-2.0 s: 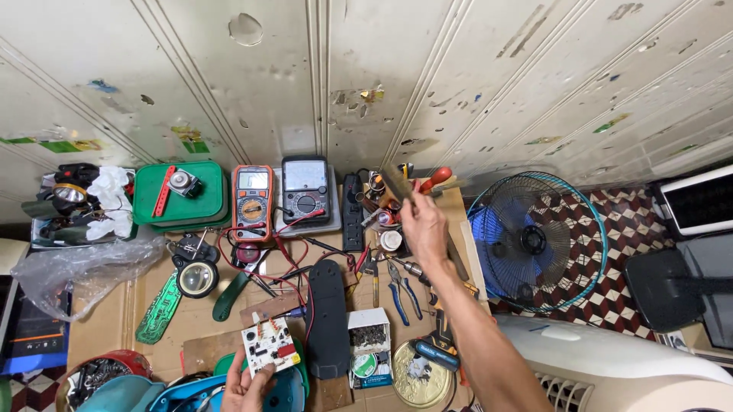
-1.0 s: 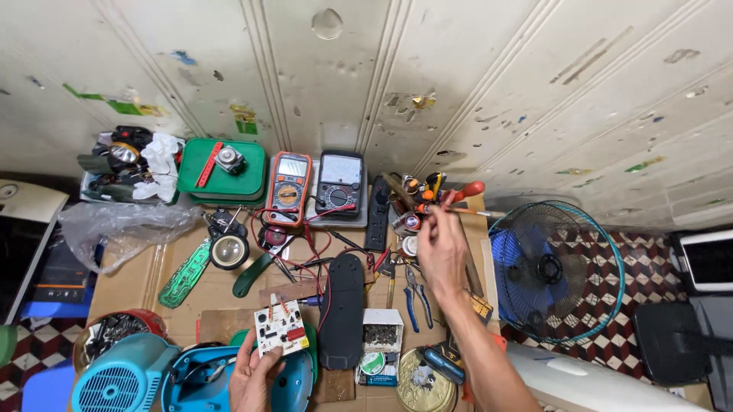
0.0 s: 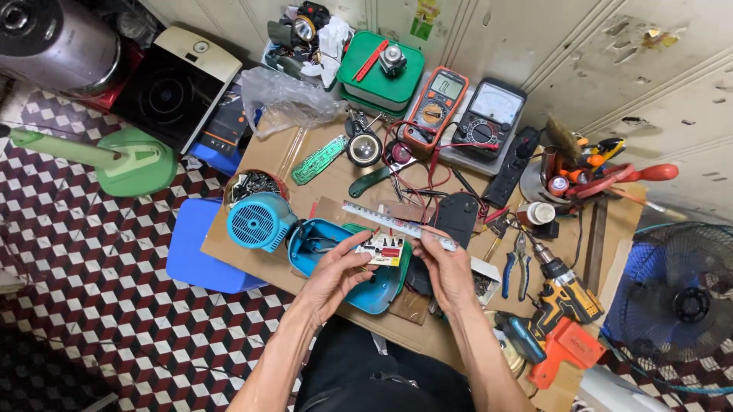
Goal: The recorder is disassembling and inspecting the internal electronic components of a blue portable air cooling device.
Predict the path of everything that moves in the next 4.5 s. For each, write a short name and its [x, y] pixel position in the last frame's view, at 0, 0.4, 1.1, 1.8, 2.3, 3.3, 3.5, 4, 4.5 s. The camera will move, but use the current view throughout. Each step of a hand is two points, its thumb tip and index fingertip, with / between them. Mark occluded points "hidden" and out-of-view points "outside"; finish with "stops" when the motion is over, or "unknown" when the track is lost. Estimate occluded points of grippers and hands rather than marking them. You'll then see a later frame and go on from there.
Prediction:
white measuring tape strip: [397, 225] [386, 235] [393, 239] [399, 238] [397, 239] [398, 240] [397, 240] [399, 237] [392, 231]
left hand: [366, 254]/[369, 233] [354, 235]/[366, 236] [362, 227]/[371, 234] [367, 229]/[378, 234] [367, 230]/[377, 233] [366, 231]/[376, 234] [366, 231]/[376, 234] [368, 229]/[375, 230] [359, 226]/[366, 226]
right hand: [428, 238]/[420, 230] [414, 247]/[407, 239] [419, 252]/[415, 244] [425, 251]/[420, 244] [423, 251]/[418, 244] [423, 253]/[419, 246] [423, 252]/[418, 245] [425, 249]/[420, 243] [418, 242]/[414, 234]

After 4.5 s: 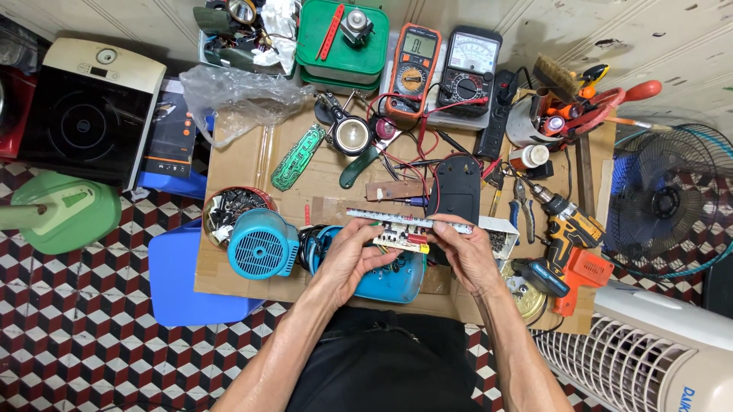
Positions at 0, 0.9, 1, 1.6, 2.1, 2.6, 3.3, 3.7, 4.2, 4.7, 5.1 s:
white circuit board: [402, 238] [388, 236] [388, 236] [388, 237] [390, 236] [391, 236] [392, 236] [391, 237] [402, 240] [410, 245] [417, 243]
white measuring tape strip: [409, 221] [396, 219] [396, 219] [397, 221] [398, 220] [399, 221] [400, 221] [400, 221] [439, 191] [432, 198] [430, 197]
left hand: [379, 227]/[383, 224] [362, 230]/[370, 226] [362, 230]/[370, 225] [362, 228]/[371, 226] [363, 227]/[372, 226] [363, 228]/[373, 226] [365, 228]/[374, 226] [365, 226]/[376, 226] [381, 242]/[379, 221] [390, 247]/[383, 221] [402, 250]/[389, 212]
right hand: [440, 226]/[432, 219] [429, 224]/[420, 216] [429, 224]/[420, 216] [430, 225]/[422, 217] [430, 225]/[422, 217] [432, 225]/[424, 218] [433, 225]/[425, 219] [433, 224]/[423, 219] [469, 214]/[462, 202] [436, 236]/[420, 239] [440, 233]/[424, 234]

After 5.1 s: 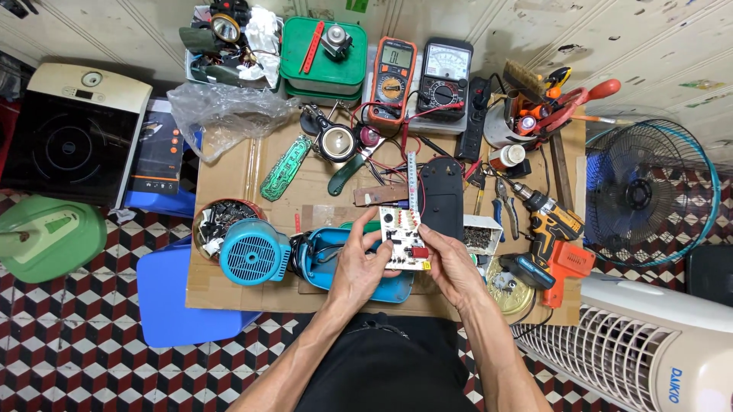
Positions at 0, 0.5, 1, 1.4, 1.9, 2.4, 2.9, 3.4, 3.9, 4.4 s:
left hand: [389, 245]/[375, 210] [389, 244]/[376, 211] [386, 250]/[378, 218] [390, 260]/[388, 236] [390, 261]/[389, 237] [391, 261]/[389, 236] [391, 260]/[390, 237] [391, 261]/[390, 237] [391, 260]/[390, 237] [391, 261]/[388, 243]
right hand: [425, 227]/[410, 230] [422, 232]/[409, 231] [429, 236]/[414, 233] [428, 245]/[415, 236] [429, 246]/[417, 238] [428, 246]/[416, 239] [429, 246]/[416, 239] [429, 245]/[416, 239] [428, 245]/[416, 239] [441, 266]/[430, 259]

